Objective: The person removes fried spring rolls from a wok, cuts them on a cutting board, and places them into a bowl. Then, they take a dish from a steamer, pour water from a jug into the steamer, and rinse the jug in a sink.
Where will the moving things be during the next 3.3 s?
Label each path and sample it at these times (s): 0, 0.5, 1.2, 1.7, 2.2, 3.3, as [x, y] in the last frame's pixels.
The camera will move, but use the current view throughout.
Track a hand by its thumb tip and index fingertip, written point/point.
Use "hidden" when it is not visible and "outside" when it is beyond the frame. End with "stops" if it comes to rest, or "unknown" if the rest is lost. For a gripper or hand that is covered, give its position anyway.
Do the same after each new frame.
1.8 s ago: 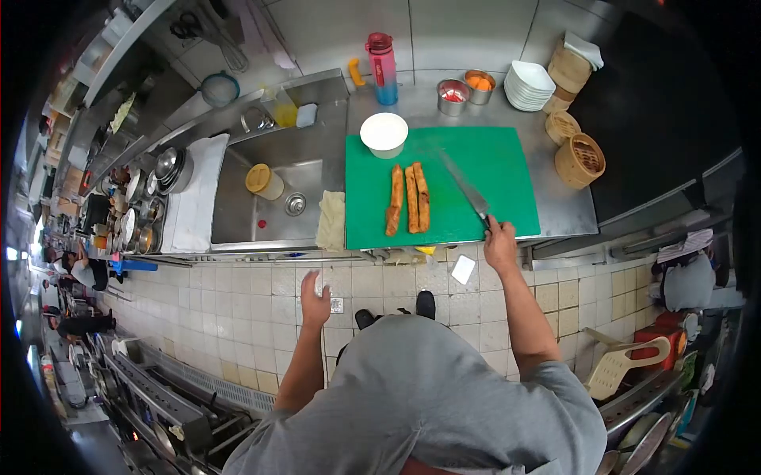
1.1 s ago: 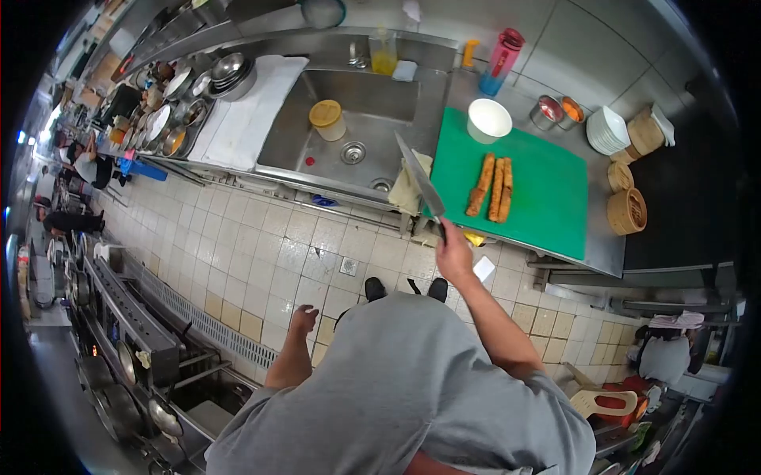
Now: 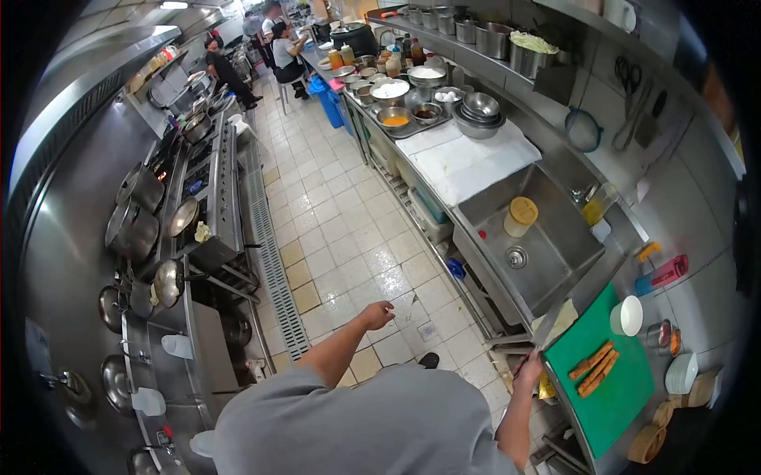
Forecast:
chef's knife with black handle: [546, 332] [564, 416] outside [610, 425] [614, 420] [620, 408]
bunch of fried spring rolls: [596, 368] [596, 368] [610, 372] [613, 395] [614, 386] [624, 386]
left hand: [393, 317]/[390, 309] [363, 362]/[363, 354] [606, 398]/[607, 369] [604, 400]/[623, 381] [600, 367]/[610, 342] [610, 391]/[625, 372]
right hand: [535, 353]/[528, 357] [545, 453]/[537, 457] outside [595, 442]/[603, 435] [593, 441]/[603, 436] [607, 425]/[614, 419]

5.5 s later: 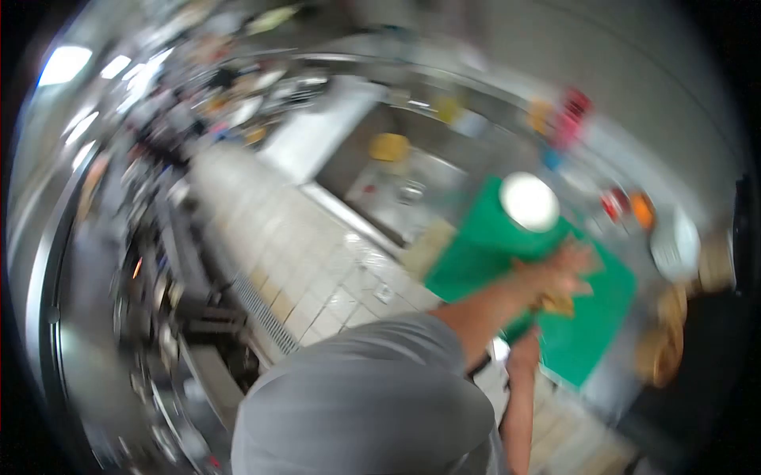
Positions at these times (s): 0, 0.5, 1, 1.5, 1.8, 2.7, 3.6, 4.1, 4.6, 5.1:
chef's knife with black handle: hidden [532, 327] [552, 297] [567, 312] [563, 311] [562, 305] [523, 296] [527, 303] [553, 295] [436, 202]
left hand: [584, 292]/[598, 265] [536, 313]/[550, 269] [526, 256]/[539, 239] [617, 270]/[622, 251] [608, 282]/[612, 263] [604, 286]/[615, 266] [567, 281]/[584, 262] [564, 270]/[580, 255] [439, 244]/[433, 224] [383, 285]/[368, 270]
right hand: [530, 325]/[529, 325] [526, 335]/[534, 328] [537, 337]/[542, 331] [552, 346]/[557, 341] [549, 342]/[555, 337] [548, 339]/[553, 335] [507, 333]/[514, 328] [512, 332]/[519, 328] [549, 337]/[546, 333] [450, 214]/[449, 204]

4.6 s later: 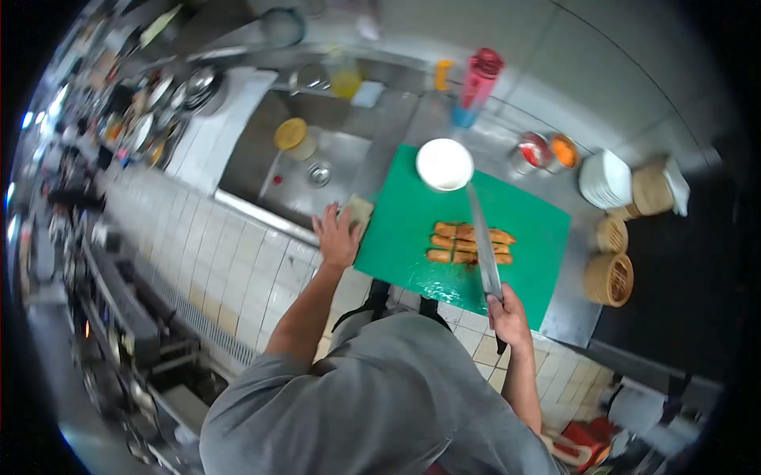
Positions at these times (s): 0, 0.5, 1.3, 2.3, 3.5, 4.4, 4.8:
chef's knife with black handle: [486, 255] [329, 189] [310, 171] [547, 227] [570, 234] stops
left hand: [358, 226]/[348, 207] [315, 279]/[295, 268] [254, 311]/[245, 309] [396, 198]/[398, 178] [445, 264]/[470, 226] [440, 254]/[461, 222] [438, 227]/[444, 185]
right hand: [493, 295]/[489, 291] [364, 193]/[360, 183] [358, 176]/[361, 167] [550, 264]/[555, 252] [509, 263]/[508, 221] [502, 211]/[509, 186] [470, 186]/[463, 164]

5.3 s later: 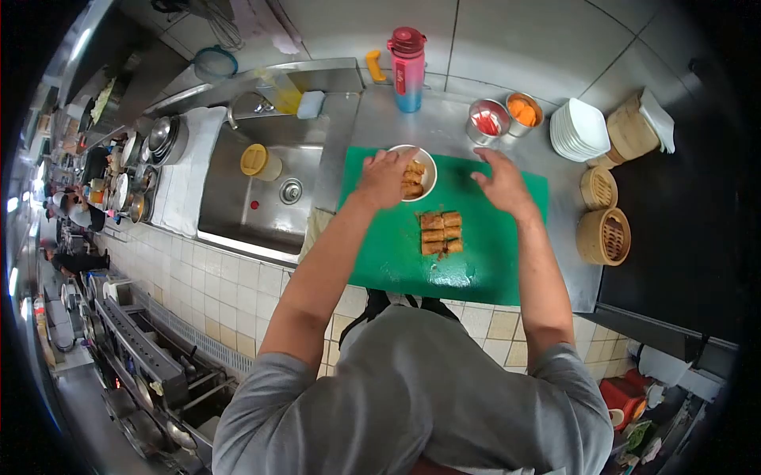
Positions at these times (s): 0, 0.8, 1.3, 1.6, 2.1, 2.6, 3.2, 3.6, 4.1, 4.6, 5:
chef's knife with black handle: [519, 211] [519, 211] [519, 211] [519, 211] [524, 217] [516, 293] [356, 273] [231, 269] [257, 285] [414, 288] [272, 278]
bunch of fried spring rolls: [441, 233] [441, 234] [417, 180] [408, 176] [408, 176] [387, 181] [188, 297] [181, 318] [182, 330] [182, 313] [180, 315]
white paper bowl: [411, 173] [411, 173] [411, 173] [411, 173] [411, 173] [386, 173] [194, 292] [187, 313] [188, 326] [187, 309] [186, 310]
left hand: [401, 189]/[413, 149] [430, 250]/[438, 214] [414, 200]/[419, 162] [327, 224]/[315, 195] [376, 202]/[372, 204] [367, 186]/[369, 185] [184, 305]/[189, 299] [182, 327]/[186, 322] [183, 339]/[187, 334] [181, 322]/[185, 318] [179, 324]/[183, 318]
right hand: [475, 180]/[476, 154] [454, 246]/[444, 203] [437, 190]/[423, 149] [500, 211]/[514, 181] [524, 261]/[533, 239] [511, 322]/[517, 308] [390, 289]/[404, 275] [291, 267]/[290, 248] [336, 299]/[328, 280] [436, 299]/[447, 290] [332, 294]/[340, 279]

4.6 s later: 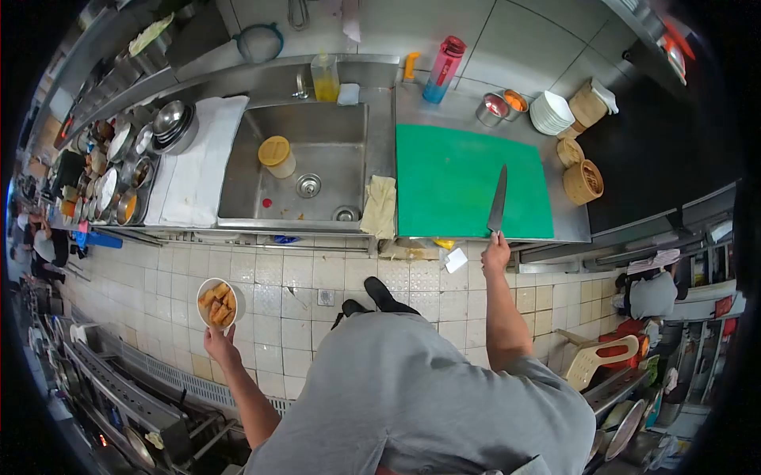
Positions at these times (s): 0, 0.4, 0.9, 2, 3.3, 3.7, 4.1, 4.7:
chef's knife with black handle: [497, 205] [383, 210] hidden hidden hidden hidden hidden hidden
bunch of fried spring rolls: [218, 304] [220, 302] [205, 369] [161, 319] [75, 303] [61, 303] [55, 280] [53, 234]
white paper bowl: [218, 304] [220, 301] [204, 368] [161, 319] [75, 302] [61, 303] [55, 280] [53, 234]
left hand: [210, 321]/[214, 317] [212, 320]/[215, 313] [213, 384]/[218, 386] [171, 337]/[174, 341] [81, 314]/[83, 319] [70, 336]/[74, 337] [76, 356]/[78, 356] [100, 343]/[102, 345]
right hand: [495, 233]/[498, 227] [412, 242]/[417, 228] [383, 216]/[384, 188] [372, 156]/[377, 143] [79, 287]/[81, 288] [63, 291]/[65, 293] [59, 272]/[60, 272] [56, 231]/[58, 232]

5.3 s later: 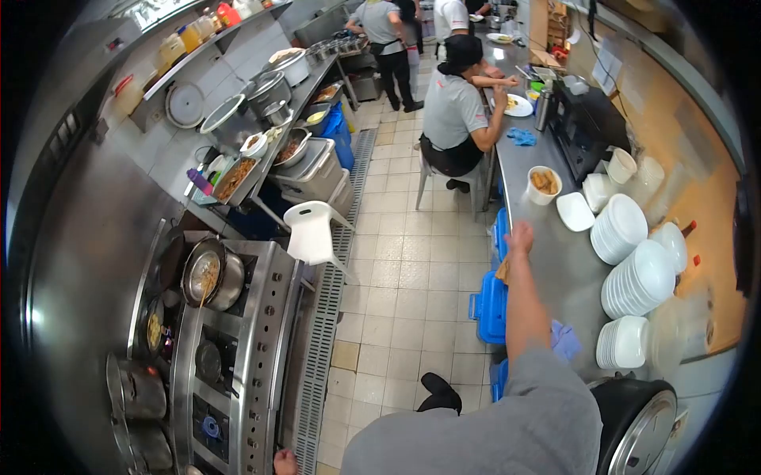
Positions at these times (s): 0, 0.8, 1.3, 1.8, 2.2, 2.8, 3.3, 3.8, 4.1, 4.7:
left hand: [292, 451]/[293, 451] outside outside outside outside unknown
right hand: [517, 224]/[516, 225] [404, 388]/[408, 385] [308, 471]/[312, 470] outside outside outside outside outside unknown

